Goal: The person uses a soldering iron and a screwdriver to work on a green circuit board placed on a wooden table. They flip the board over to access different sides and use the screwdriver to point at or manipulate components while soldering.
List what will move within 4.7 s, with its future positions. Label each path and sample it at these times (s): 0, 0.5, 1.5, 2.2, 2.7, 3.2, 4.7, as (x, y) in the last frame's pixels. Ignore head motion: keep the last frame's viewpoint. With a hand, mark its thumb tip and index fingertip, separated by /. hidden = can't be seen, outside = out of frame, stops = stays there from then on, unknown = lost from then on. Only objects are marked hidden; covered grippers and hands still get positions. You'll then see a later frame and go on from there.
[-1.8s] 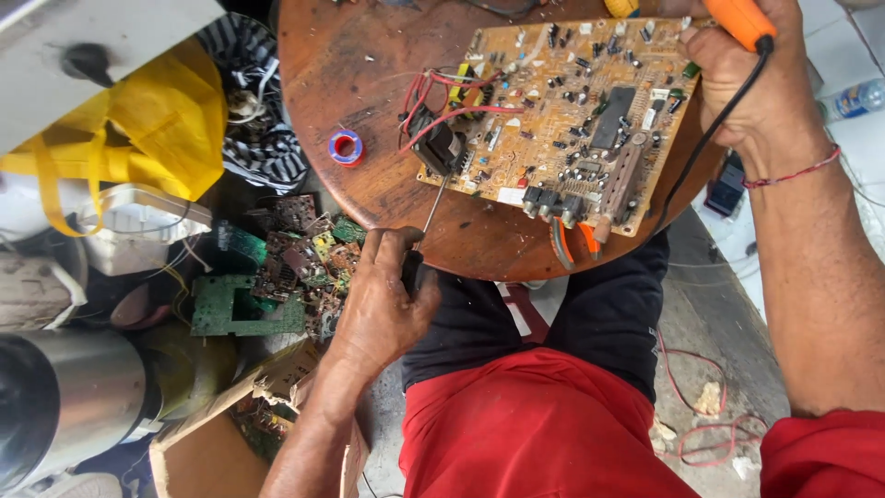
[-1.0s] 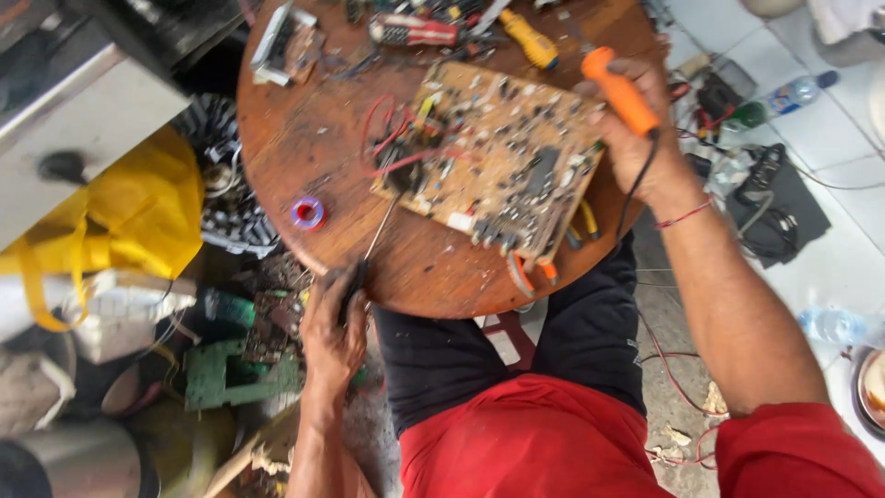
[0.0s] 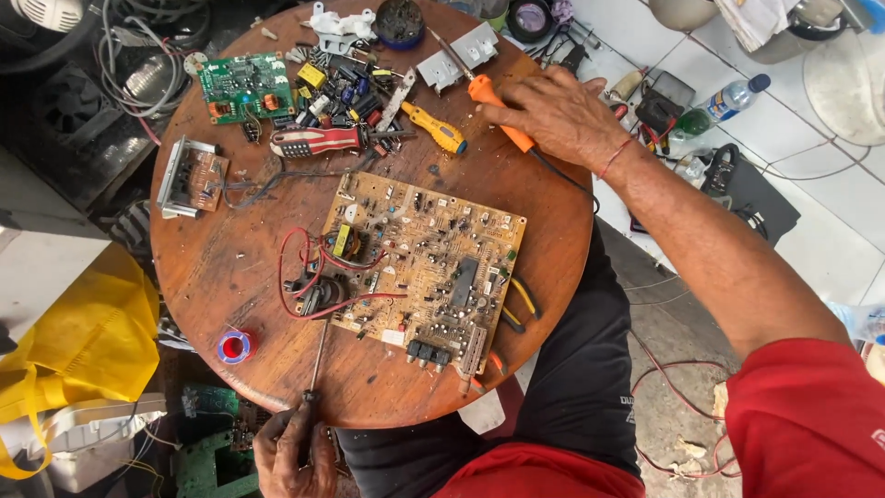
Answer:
large green and tan circuit board: (418, 268) (413, 268) (377, 271) (386, 314) (396, 306) (396, 376) (425, 381)
black-handled screwdriver: (310, 398) (313, 394) (220, 375) (108, 347) (136, 411) outside outside
left hand: (320, 425)/(302, 408) (317, 422)/(300, 401) (204, 401)/(199, 396) (176, 426)/(188, 393) (210, 470)/(234, 427) outside/(327, 473) (387, 473)/(272, 497)
right hand: (527, 109)/(483, 104) (524, 269)/(476, 253) (445, 259)/(437, 252) (475, 276)/(475, 266) (459, 264)/(462, 241) outside outside

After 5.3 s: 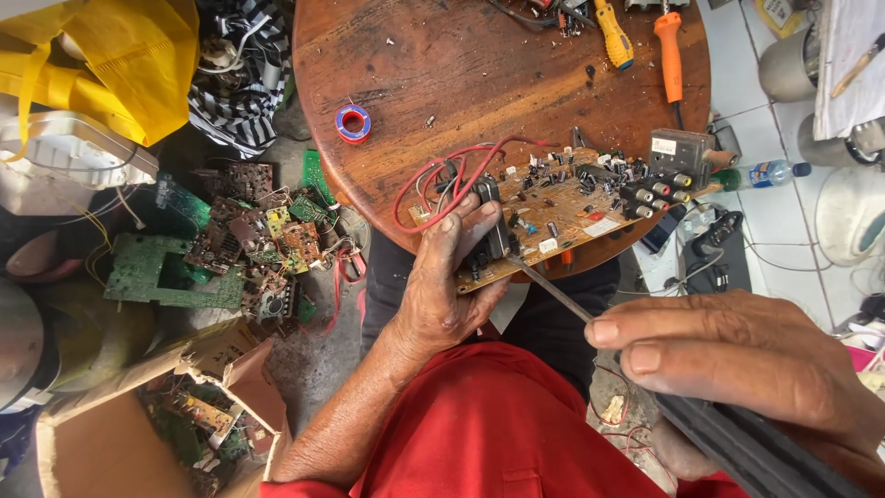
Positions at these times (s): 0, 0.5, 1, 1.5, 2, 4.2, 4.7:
large green and tan circuit board: (574, 205) (570, 204) (559, 203) (554, 198) (633, 150) hidden (613, 127)
black-handled screwdriver: (657, 387) (622, 391) (573, 379) (512, 363) (486, 252) hidden hidden
left hand: (508, 270)/(452, 220) (511, 264)/(454, 212) (514, 261)/(451, 210) (510, 257)/(458, 199) (504, 239)/(491, 219) (479, 174)/(465, 174) (472, 212)/(502, 156)
right hand: (641, 443)/(643, 349) (609, 438)/(621, 368) (568, 441)/(552, 343) (569, 466)/(505, 334) (473, 279)/(491, 207) unknown

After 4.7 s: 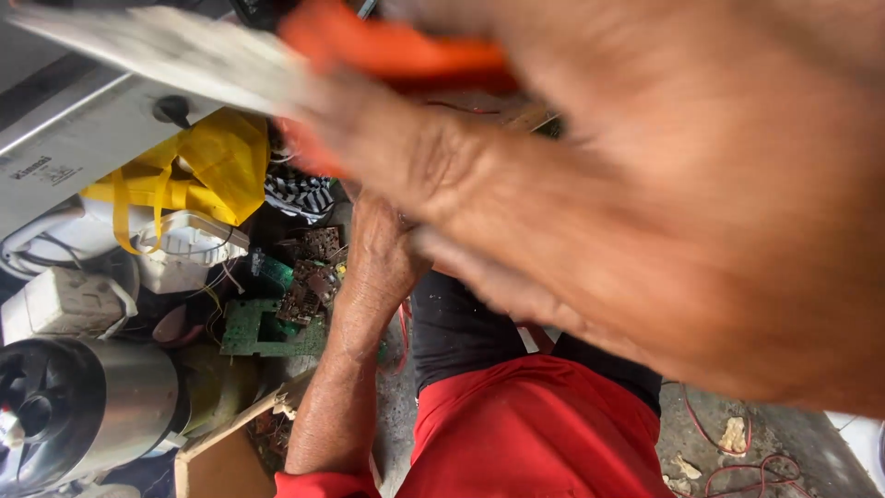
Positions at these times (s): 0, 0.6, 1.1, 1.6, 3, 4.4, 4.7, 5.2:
large green and tan circuit board: (532, 120) (542, 130) (528, 127) (494, 112) (464, 129) (460, 137) (454, 156) (471, 146)
orange soldering iron: (641, 29) (641, 29) (641, 29) (641, 29) (641, 29) (641, 29) (644, 25) (661, 58)
black-handled screwdriver: hidden (362, 139) (334, 112) (304, 78) (316, 208) (319, 236) (320, 249) (324, 252)
orange-handled pliers: hidden (655, 224) (561, 208) (561, 219) stops
left hand: (434, 212)/(451, 164) (436, 175)/(439, 163) (386, 113)/(400, 74) (318, 91)/(372, 76) (366, 176)/(403, 164) (388, 190)/(426, 179) (380, 204)/(410, 191) (390, 206)/(422, 186)

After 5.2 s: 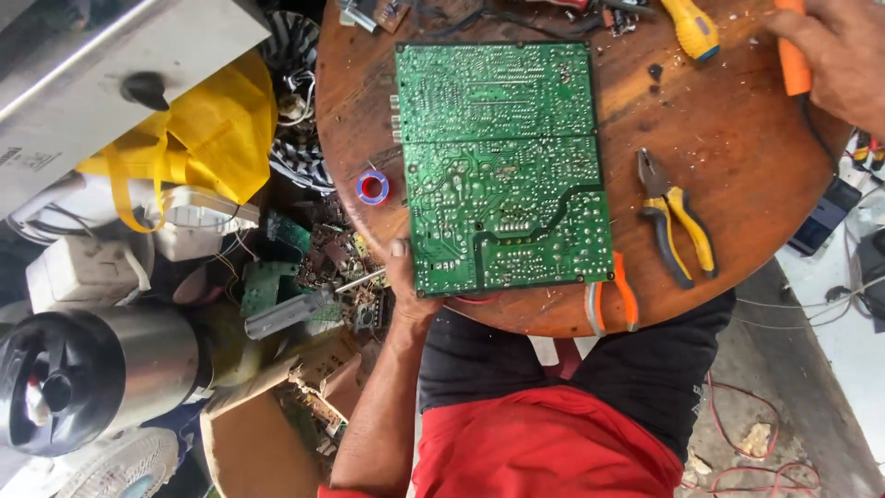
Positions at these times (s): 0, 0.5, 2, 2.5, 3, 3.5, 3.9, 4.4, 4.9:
large green and tan circuit board: (503, 169) (492, 170) (489, 178) (496, 179) (490, 178) stops
orange soldering iron: (791, 35) (624, 353) (530, 353) (543, 348) (524, 359) (518, 362) (519, 358) (523, 361) (533, 365)
black-handled screwdriver: (315, 300) (314, 313) (315, 326) stops
left hand: (396, 246)/(439, 211) (392, 256)/(434, 217) (389, 266)/(439, 240) (393, 261)/(438, 235) (390, 262)/(434, 232) stops
right hand: (805, 58)/(770, 17) (638, 405)/(656, 380) (567, 397)/(562, 360) (583, 397)/(574, 355) (553, 409)/(552, 375) (541, 408)/(538, 382) (544, 402)/(542, 378) (549, 410)/(547, 381) (566, 410)/(562, 379)

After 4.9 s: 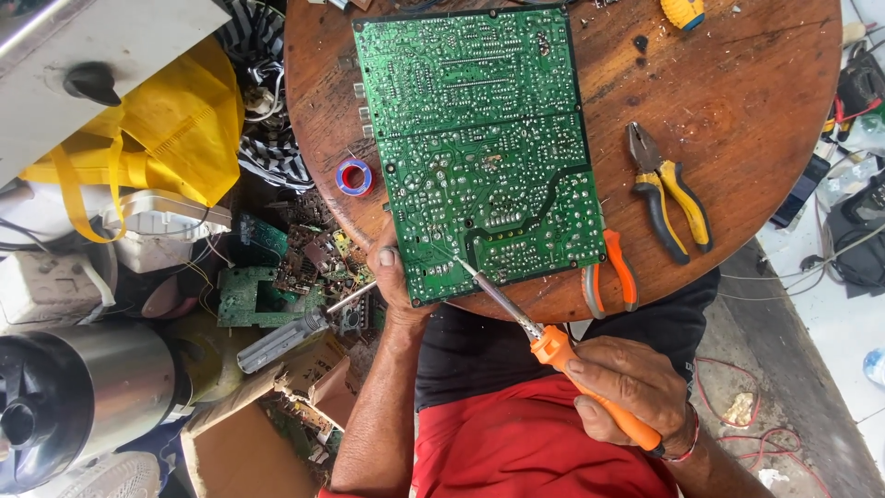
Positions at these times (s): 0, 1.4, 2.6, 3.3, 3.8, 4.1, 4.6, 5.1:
large green and tan circuit board: (478, 154) (476, 151) (472, 150) (468, 147) (469, 147) (471, 148) (448, 148) (446, 161)
orange soldering iron: (555, 349) (547, 354) (547, 359) (536, 360) (537, 356) (543, 358) (745, 257) (689, 225)
black-handled screwdriver: (310, 322) (310, 324) (312, 327) (316, 327) (316, 329) (318, 330) (318, 338) (309, 338)
left hand: (383, 250)/(427, 216) (381, 251)/(425, 215) (380, 252)/(425, 217) (379, 251)/(423, 219) (380, 253)/(425, 217) (382, 255)/(424, 222) (375, 261)/(407, 244) (365, 282)/(390, 248)
right hand: (581, 393)/(575, 362) (575, 400)/(567, 368) (571, 407)/(566, 376) (558, 409)/(556, 378) (559, 408)/(556, 375) (569, 409)/(565, 376) (741, 341)/(770, 297) (674, 272)/(688, 238)

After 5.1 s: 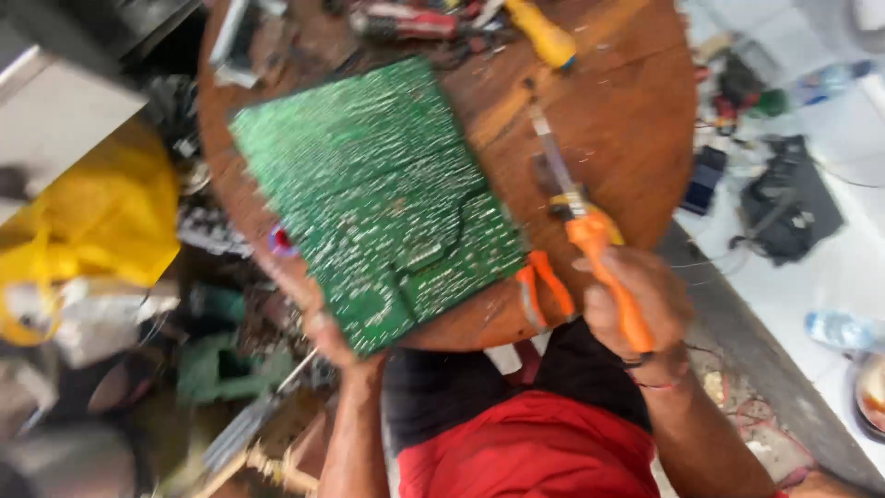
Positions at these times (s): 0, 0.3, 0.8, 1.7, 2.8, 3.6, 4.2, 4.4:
large green and tan circuit board: (379, 205) (390, 194) (386, 195) (387, 195) (390, 197) (398, 201) (410, 200) (408, 198)
orange soldering iron: (590, 235) (491, 367) (478, 389) (476, 364) (474, 364) (498, 346) (521, 332) (499, 347)
left hand: (317, 335)/(338, 296) (324, 313)/(352, 270) (322, 313)/(357, 264) (319, 312)/(350, 286) (322, 318)/(356, 292) (322, 312)/(353, 292) stops
right hand: (587, 279)/(592, 247) (518, 413)/(514, 380) (503, 432)/(498, 402) (502, 412)/(500, 377) (504, 411)/(502, 376) (538, 381)/(520, 346) (574, 359)/(551, 327) (542, 384)/(525, 347)

